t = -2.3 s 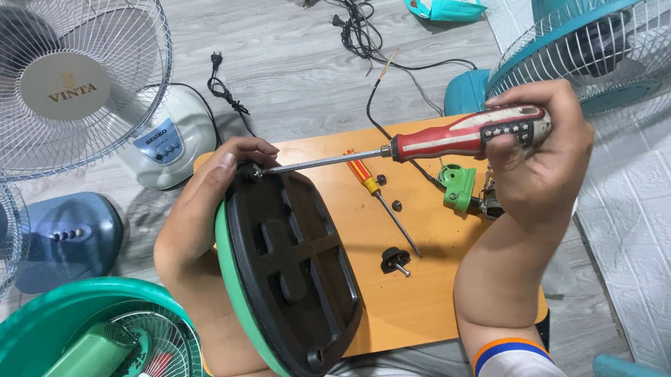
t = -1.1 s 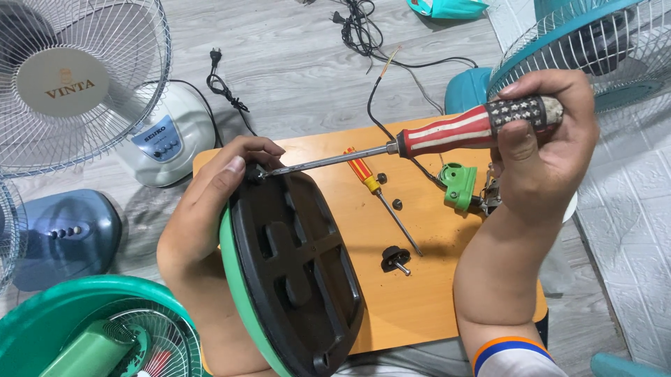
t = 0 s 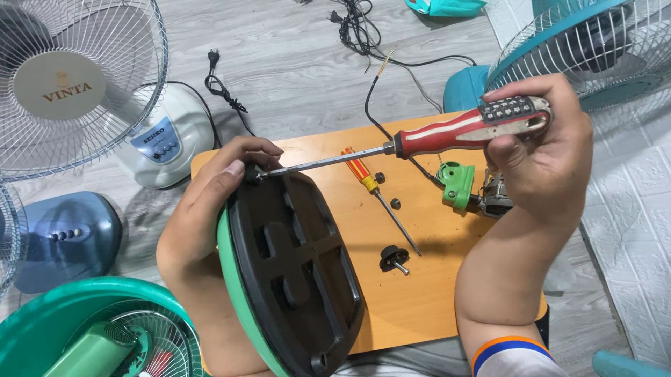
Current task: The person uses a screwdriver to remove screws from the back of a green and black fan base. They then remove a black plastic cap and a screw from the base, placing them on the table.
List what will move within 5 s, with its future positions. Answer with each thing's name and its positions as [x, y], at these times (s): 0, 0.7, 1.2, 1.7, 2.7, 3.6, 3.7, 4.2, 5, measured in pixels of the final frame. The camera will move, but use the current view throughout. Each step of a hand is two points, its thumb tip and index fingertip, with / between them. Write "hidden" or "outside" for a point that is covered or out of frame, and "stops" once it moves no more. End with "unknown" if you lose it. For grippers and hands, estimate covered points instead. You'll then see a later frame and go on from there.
left hand: [238, 170]/[276, 155] [234, 167]/[273, 153] [234, 169]/[273, 154] [234, 169]/[274, 156] [235, 168]/[265, 170] [239, 171]/[268, 177] stops
right hand: [493, 144]/[498, 96] [472, 176]/[498, 116] [475, 172]/[490, 119] [475, 158]/[493, 102] [486, 178]/[503, 116] [470, 161]/[507, 108] [474, 167]/[507, 108] [487, 138]/[495, 102] [506, 163]/[554, 91]

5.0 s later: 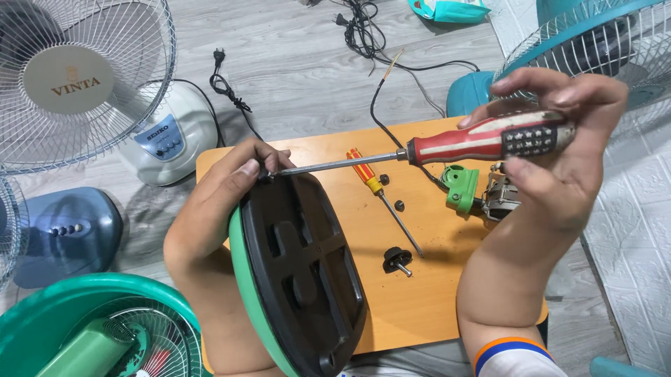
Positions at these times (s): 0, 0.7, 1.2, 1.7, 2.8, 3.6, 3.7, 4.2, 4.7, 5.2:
stars-and-stripes handled screwdriver: [434, 150] [437, 152] [437, 153] [435, 144] [435, 142] [428, 134] [429, 132] [426, 144] [432, 139] [430, 138]
left hand: [253, 168]/[276, 173] [251, 166]/[275, 170] [252, 169]/[267, 169] [250, 168]/[273, 175] [254, 171]/[279, 175] [254, 172]/[280, 169] [252, 169]/[278, 168] [250, 169]/[273, 179] [255, 180]/[274, 174] [257, 183]/[269, 175]
right hand: [514, 166]/[566, 97] [503, 172]/[553, 120] [498, 181]/[555, 129] [495, 161]/[542, 102] [516, 162]/[550, 96] [531, 105]/[511, 86] [531, 126]/[518, 72] [504, 157]/[504, 105] [521, 114]/[503, 105] [520, 95]/[499, 110]

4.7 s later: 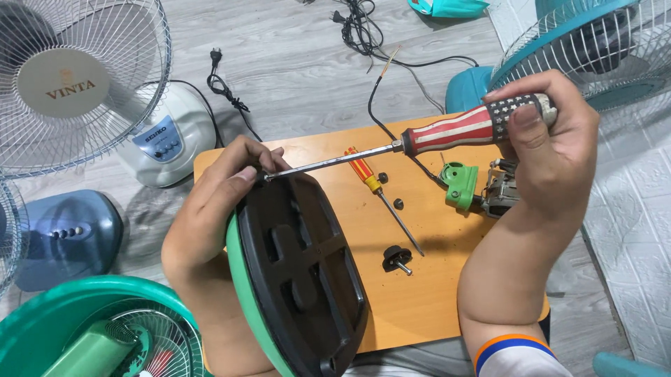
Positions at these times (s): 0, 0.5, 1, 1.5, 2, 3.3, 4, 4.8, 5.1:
stars-and-stripes handled screwdriver: [428, 137] [426, 136] [426, 138] [430, 135] [429, 137] [433, 145] [439, 154] [431, 142] [430, 141]
left hand: [249, 181]/[268, 175] [251, 184]/[263, 177] [256, 185]/[272, 179] [253, 185]/[270, 185] [250, 182]/[269, 167] [252, 188]/[271, 174] [253, 192]/[278, 171] [250, 193]/[277, 165] [249, 194]/[277, 164]
right hand: [518, 110]/[500, 101] [517, 90]/[496, 106] [505, 83]/[492, 115] [511, 143]/[522, 82] [505, 153]/[513, 92] [486, 171]/[528, 103] [510, 148]/[517, 127] [503, 146]/[522, 98] [505, 115]/[513, 94]

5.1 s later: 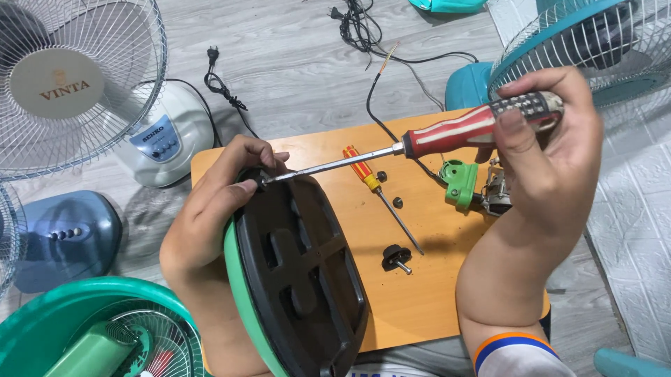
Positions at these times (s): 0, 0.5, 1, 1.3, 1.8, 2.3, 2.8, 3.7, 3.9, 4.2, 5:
stars-and-stripes handled screwdriver: [429, 139] [427, 149] [424, 155] [422, 147] [422, 153] [424, 142] [428, 160] [425, 169] [425, 164] [423, 159] [428, 150]
left hand: [247, 194]/[275, 164] [243, 193]/[269, 167] [240, 192]/[272, 158] [241, 195]/[272, 165] [239, 192]/[266, 158] [246, 201]/[278, 160] [244, 193]/[273, 156] [240, 193]/[270, 169] [242, 192]/[272, 169] [244, 191]/[274, 166] [254, 200]/[288, 164]
right hand: [503, 113]/[512, 91] [488, 153]/[505, 100] [481, 170]/[500, 118] [485, 138]/[484, 113] [471, 177]/[522, 115] [481, 145]/[492, 101] [475, 191]/[520, 121] [478, 179]/[499, 146] [470, 188]/[508, 127] [473, 190]/[491, 133] [473, 165]/[468, 129]

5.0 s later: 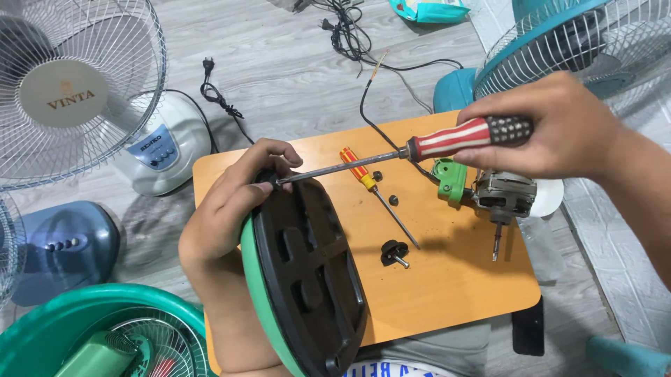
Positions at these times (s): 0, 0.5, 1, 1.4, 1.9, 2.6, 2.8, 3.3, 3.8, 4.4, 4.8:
stars-and-stripes handled screwdriver: [425, 147] [422, 151] [422, 147] [416, 133] [418, 139] [410, 143] [413, 148] [407, 147] [379, 161] [377, 175] [365, 181]
left hand: [262, 197]/[293, 162] [262, 199]/[294, 158] [263, 198]/[296, 160] [262, 198]/[297, 158] [263, 194]/[297, 155] [261, 194]/[292, 144] [264, 195]/[294, 145] [264, 192]/[296, 148] [267, 195]/[300, 148] [268, 192]/[299, 145] [273, 200]/[306, 153]
right hand: [467, 159]/[461, 126] [432, 135]/[440, 121] [430, 153]/[434, 128] [429, 140]/[422, 113] [430, 144]/[417, 127] [425, 109]/[414, 99] [423, 139]/[424, 126] [412, 165]/[411, 122] [426, 163]/[389, 163] [408, 186]/[339, 170] [411, 185]/[351, 185]

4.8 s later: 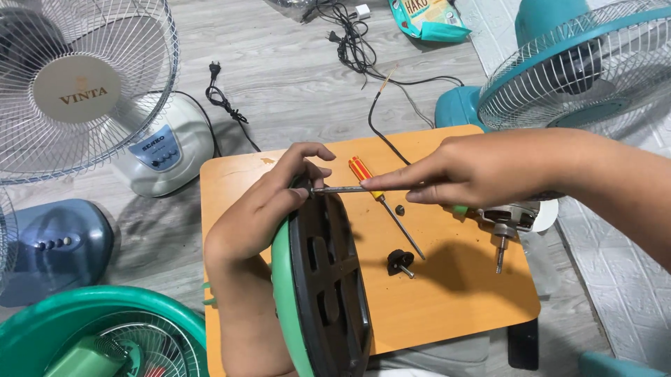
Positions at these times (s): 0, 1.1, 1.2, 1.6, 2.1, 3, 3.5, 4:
stars-and-stripes handled screwdriver: [383, 188] [466, 345] [470, 352] [463, 220] [458, 142] [441, 141] [442, 144] [449, 157]
left hand: [294, 203]/[328, 160] [297, 193]/[318, 192] [297, 194]/[317, 195] [291, 194]/[311, 187] [298, 187]/[315, 184] [292, 198]/[313, 182] stops

